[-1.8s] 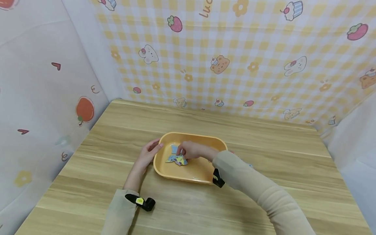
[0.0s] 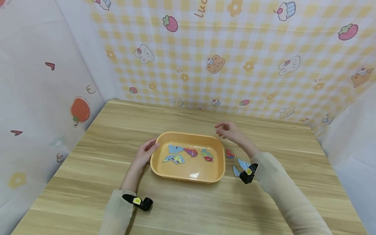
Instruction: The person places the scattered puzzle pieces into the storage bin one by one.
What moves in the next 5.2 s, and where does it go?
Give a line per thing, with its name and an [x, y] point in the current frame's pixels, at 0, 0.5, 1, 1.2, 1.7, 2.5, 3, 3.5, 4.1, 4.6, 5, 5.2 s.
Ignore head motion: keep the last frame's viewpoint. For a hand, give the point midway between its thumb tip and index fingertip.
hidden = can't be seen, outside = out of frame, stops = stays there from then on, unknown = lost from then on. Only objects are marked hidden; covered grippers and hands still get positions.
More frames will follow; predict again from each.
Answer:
red puzzle piece: [230, 155] [230, 155] [230, 155] [230, 155] [229, 153] [228, 151] [228, 146] [228, 142] [223, 141] [211, 143] [200, 148] [196, 153]
right hand: [214, 129] [225, 138] [227, 149] [227, 151] [225, 154] [225, 153] [224, 146] [223, 141] [218, 139] [206, 142] [196, 149] [193, 152]

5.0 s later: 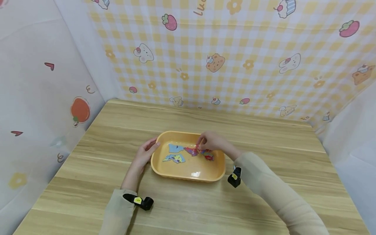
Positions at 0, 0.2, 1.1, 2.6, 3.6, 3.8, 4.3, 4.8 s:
red puzzle piece: [200, 148] [196, 152] [193, 160] stops
right hand: [196, 149] [194, 152] [190, 159] [218, 134] [243, 162] [244, 164] [243, 165] [241, 161]

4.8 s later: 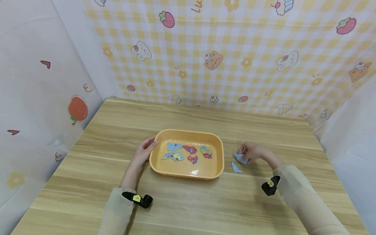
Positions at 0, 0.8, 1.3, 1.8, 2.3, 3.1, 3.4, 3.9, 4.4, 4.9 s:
larger light blue puzzle piece: [241, 158] [233, 146] [222, 144] [208, 146] [196, 151] [186, 163] [185, 165] stops
right hand: [239, 159] [232, 147] [219, 144] [207, 145] [192, 151] [184, 163] [183, 164] [182, 158] [193, 147] [213, 137]

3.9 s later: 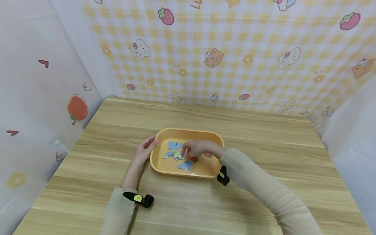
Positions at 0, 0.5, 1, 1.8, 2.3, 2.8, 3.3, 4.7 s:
small triangular blue puzzle piece: [237, 167] [237, 167] [237, 167] [237, 167] [237, 167] [238, 167] [238, 163] [211, 153]
right hand: [182, 158] [193, 146] [214, 136] [230, 158] [233, 166] [233, 167] [232, 160] [207, 149]

